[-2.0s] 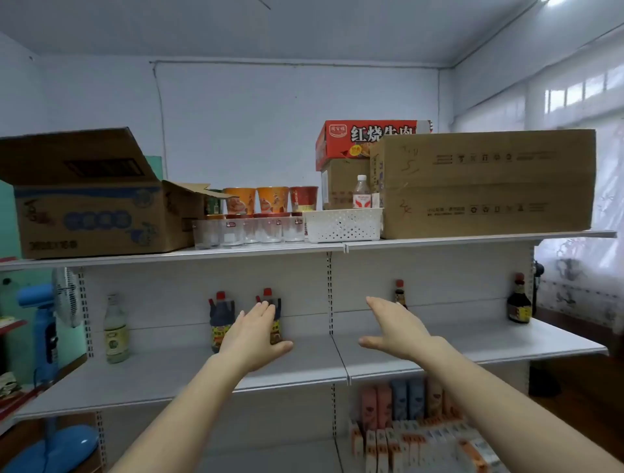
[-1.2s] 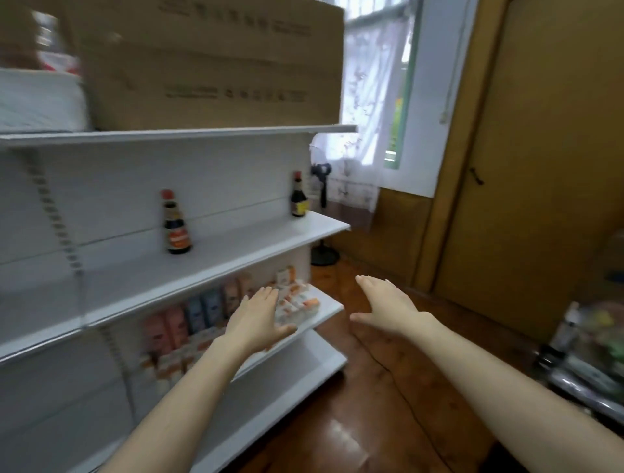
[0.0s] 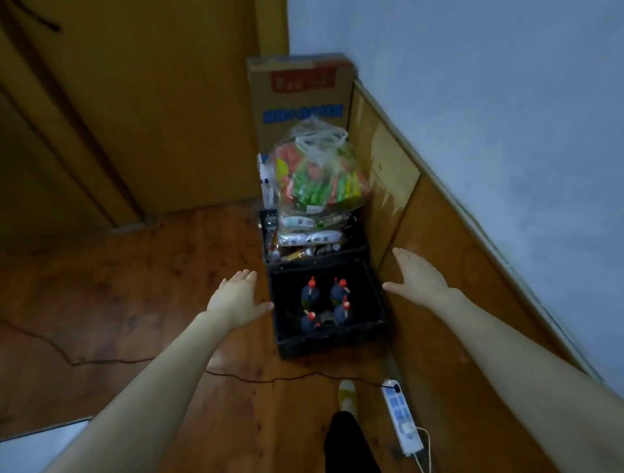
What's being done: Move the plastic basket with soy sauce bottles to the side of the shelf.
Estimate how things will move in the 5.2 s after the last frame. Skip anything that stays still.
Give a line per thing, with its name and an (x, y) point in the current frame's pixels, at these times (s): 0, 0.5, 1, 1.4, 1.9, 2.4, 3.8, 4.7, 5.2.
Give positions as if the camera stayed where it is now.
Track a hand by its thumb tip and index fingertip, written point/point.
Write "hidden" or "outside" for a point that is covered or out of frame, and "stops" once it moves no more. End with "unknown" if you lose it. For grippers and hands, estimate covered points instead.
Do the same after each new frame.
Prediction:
black plastic basket: (327, 307) (327, 307) (327, 307) (321, 307) (326, 310) (299, 303) outside hidden hidden
large red-capped soy sauce bottle: (310, 323) (310, 323) (310, 323) (312, 321) (309, 329) (285, 330) outside hidden hidden
large red-capped soy sauce bottle: (342, 314) (342, 314) (342, 314) (342, 310) (342, 316) (324, 298) outside hidden hidden
large red-capped soy sauce bottle: (310, 294) (310, 294) (310, 294) (311, 293) (309, 298) (272, 289) hidden hidden hidden
large red-capped soy sauce bottle: (339, 293) (339, 293) (339, 293) (339, 291) (338, 294) (310, 272) hidden hidden hidden
left hand: (273, 301)/(253, 266) (293, 276)/(274, 262) (285, 309)/(272, 301) (280, 312)/(270, 296) (273, 317)/(265, 306) (229, 327)/(211, 313) unknown
right hand: (382, 283)/(395, 245) (367, 260)/(376, 240) (363, 289)/(374, 274) (370, 293)/(375, 277) (373, 295)/(375, 282) (354, 260)/(352, 245) outside unknown

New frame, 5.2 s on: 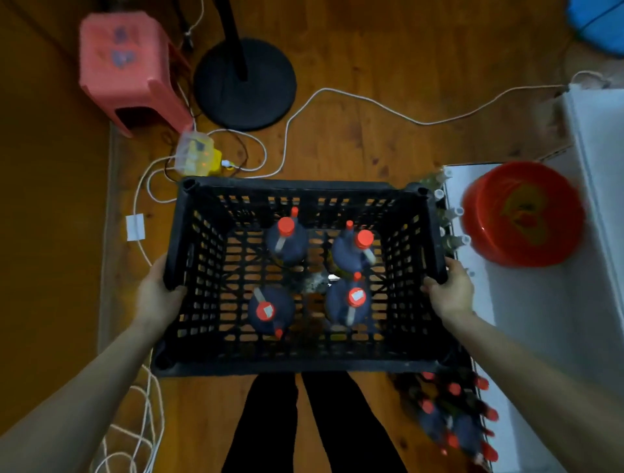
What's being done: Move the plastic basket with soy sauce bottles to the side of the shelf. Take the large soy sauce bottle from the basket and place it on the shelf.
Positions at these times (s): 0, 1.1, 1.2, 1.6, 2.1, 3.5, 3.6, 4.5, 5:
black plastic basket: (307, 279) (284, 203) (284, 203) (285, 203) (276, 206) (249, 207) stops
large red-capped soy sauce bottle: (271, 310) (269, 234) (269, 235) (269, 235) (263, 238) (246, 238) (246, 239) (360, 259) hidden
large red-capped soy sauce bottle: (348, 302) (316, 229) (315, 229) (315, 230) (309, 232) (294, 233) (296, 233) (615, 373) hidden
large red-capped soy sauce bottle: (287, 241) (278, 192) (278, 193) (279, 193) (272, 195) (254, 196) (254, 196) (254, 196) hidden
large red-capped soy sauce bottle: (353, 249) (318, 197) (318, 199) (318, 198) (312, 200) (293, 201) (293, 201) hidden hidden
left hand: (181, 289)/(170, 251) (216, 222)/(204, 202) (216, 221)/(204, 200) (216, 220)/(205, 200) (208, 224)/(198, 204) (246, 237)/(231, 221) (245, 238)/(230, 222) (341, 239)/(401, 94) unknown
right hand: (426, 280)/(436, 260) (368, 214)/(379, 207) (368, 215)/(380, 208) (369, 215)/(380, 208) (362, 215)/(373, 208) (294, 234)/(304, 227) (297, 235)/(307, 226) outside unknown

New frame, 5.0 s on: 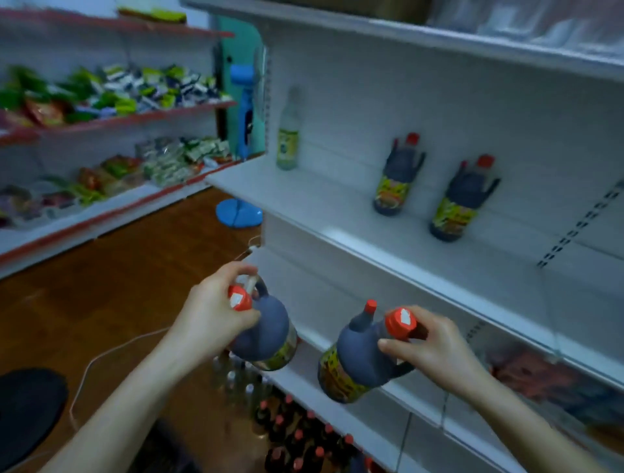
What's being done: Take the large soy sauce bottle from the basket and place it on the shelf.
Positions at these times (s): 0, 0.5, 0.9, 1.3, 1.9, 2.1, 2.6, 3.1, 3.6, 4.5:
large red-capped soy sauce bottle: (261, 330) (403, 230) (428, 219) (433, 216) (436, 214) (433, 214) (435, 214) (437, 213) (432, 215) (445, 220)
large red-capped soy sauce bottle: (363, 358) (521, 257) (511, 235) (506, 238) (502, 240) (508, 231) (508, 215) stops
left hand: (258, 308)/(258, 261) (409, 196)/(411, 166) (442, 193)/(442, 170) (453, 183)/(447, 169) (452, 230)/(424, 192) (447, 233)/(423, 195) (446, 234)/(428, 194) (447, 234)/(430, 195) (441, 237)/(409, 200) (447, 250)/(430, 222)
right hand: (379, 346)/(385, 333) (526, 226)/(542, 203) (521, 211)/(530, 198) (517, 215)/(524, 201) (475, 272)/(504, 253) (486, 259)/(506, 241) (494, 235)/(503, 226) (489, 238)/(502, 227) (486, 238)/(501, 226) (487, 270)/(507, 265)

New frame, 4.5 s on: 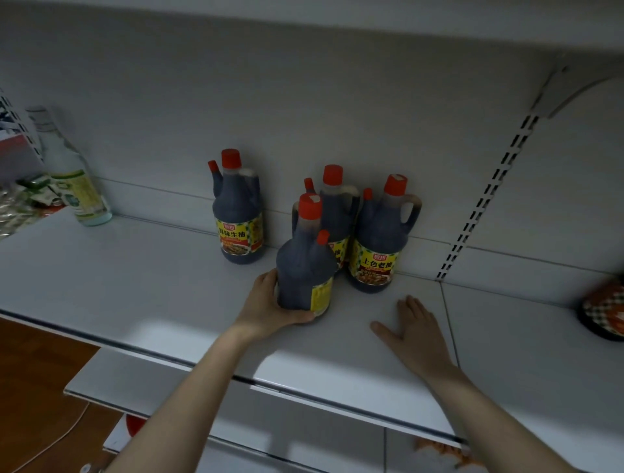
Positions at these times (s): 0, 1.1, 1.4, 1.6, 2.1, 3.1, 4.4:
left hand: (313, 315)/(291, 271) (334, 307)/(295, 256) (322, 308)/(287, 255) (318, 314)/(289, 258) (325, 310)/(287, 269) (321, 313)/(295, 281) unknown
right hand: (373, 323)/(400, 295) (373, 323)/(400, 297) (373, 322)/(399, 297) (374, 323)/(399, 297) (371, 323)/(400, 298) (373, 324)/(399, 298) outside

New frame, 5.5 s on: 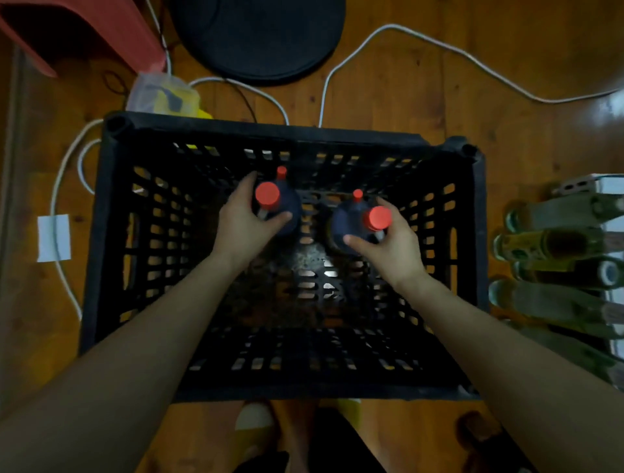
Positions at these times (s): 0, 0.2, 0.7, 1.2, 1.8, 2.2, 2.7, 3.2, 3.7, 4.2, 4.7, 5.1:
large red-capped soy sauce bottle: (278, 207) (279, 212) (318, 384) hidden hidden hidden hidden hidden hidden hidden hidden hidden
left hand: (287, 213)/(255, 173) (284, 220)/(272, 194) (341, 425)/(291, 286) unknown
right hand: (347, 237)/(374, 199) (353, 237)/(366, 213) (573, 436)/(596, 325) unknown

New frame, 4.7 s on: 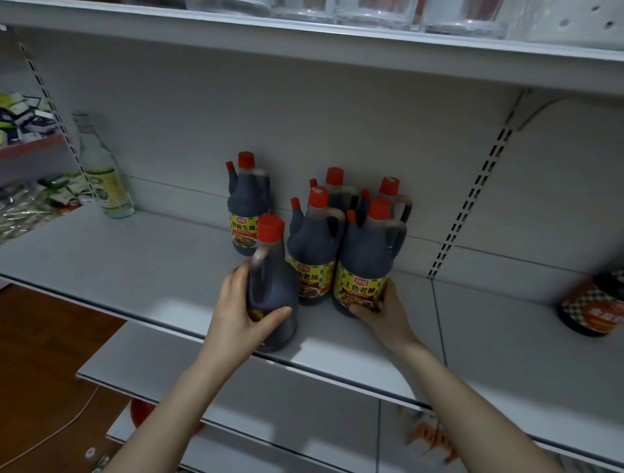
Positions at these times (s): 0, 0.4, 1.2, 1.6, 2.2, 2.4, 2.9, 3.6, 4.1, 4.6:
large red-capped soy sauce bottle: (271, 290) (268, 290) (303, 288) (310, 289) (301, 281) stops
left hand: (289, 307)/(259, 261) (282, 324)/(236, 262) (286, 355)/(259, 306) (298, 349)/(279, 294) (294, 342)/(281, 291) (290, 340)/(275, 286) (282, 354)/(260, 308) (274, 364)/(256, 316) (250, 412)/(229, 356) outside
right hand: (349, 306)/(369, 271) (345, 306)/(367, 276) (283, 317)/(310, 277) (297, 321)/(313, 281) (301, 331)/(312, 296) (297, 328)/(310, 294) (338, 368)/(363, 331) (338, 370)/(366, 336) (331, 387)/(358, 359) outside

